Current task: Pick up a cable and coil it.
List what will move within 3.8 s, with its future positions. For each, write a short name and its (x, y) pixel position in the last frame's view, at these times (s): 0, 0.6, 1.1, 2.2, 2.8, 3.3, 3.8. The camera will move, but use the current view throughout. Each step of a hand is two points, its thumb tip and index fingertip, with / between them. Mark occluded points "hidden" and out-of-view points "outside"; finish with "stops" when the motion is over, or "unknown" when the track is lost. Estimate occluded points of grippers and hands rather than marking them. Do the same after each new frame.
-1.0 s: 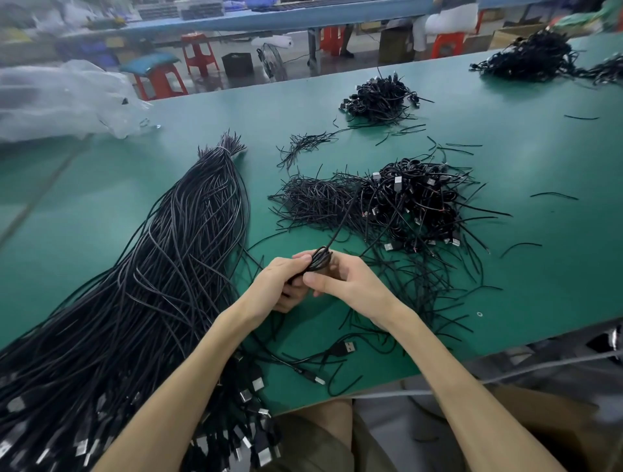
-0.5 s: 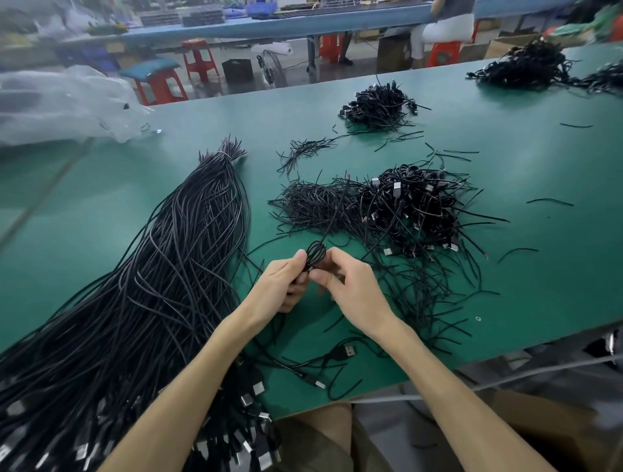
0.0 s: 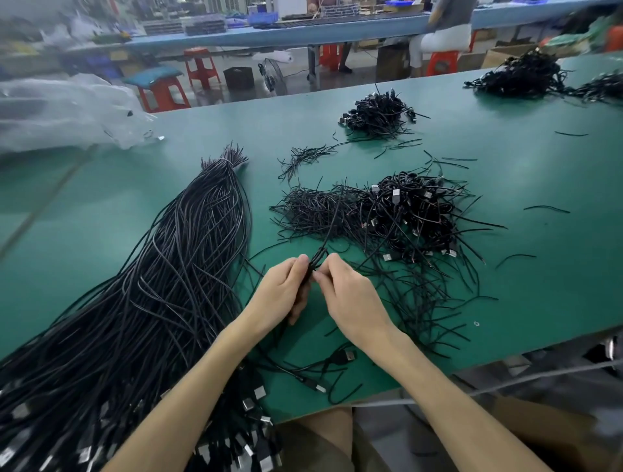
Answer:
coiled black USB cable: (312, 266) (305, 254) (308, 259) (311, 268) (313, 273) (314, 277) (337, 260)
left hand: (307, 256)/(306, 285) (307, 249)/(314, 259) (311, 267)/(326, 258) (306, 256)/(307, 294) (302, 267)/(303, 298) (302, 268)/(308, 306) (292, 268)/(305, 286)
right hand: (316, 272)/(325, 282) (313, 260)/(320, 270) (334, 261)/(335, 269) (318, 281)/(328, 268) (316, 282)/(315, 301) (316, 290)/(319, 303) (350, 244)/(355, 259)

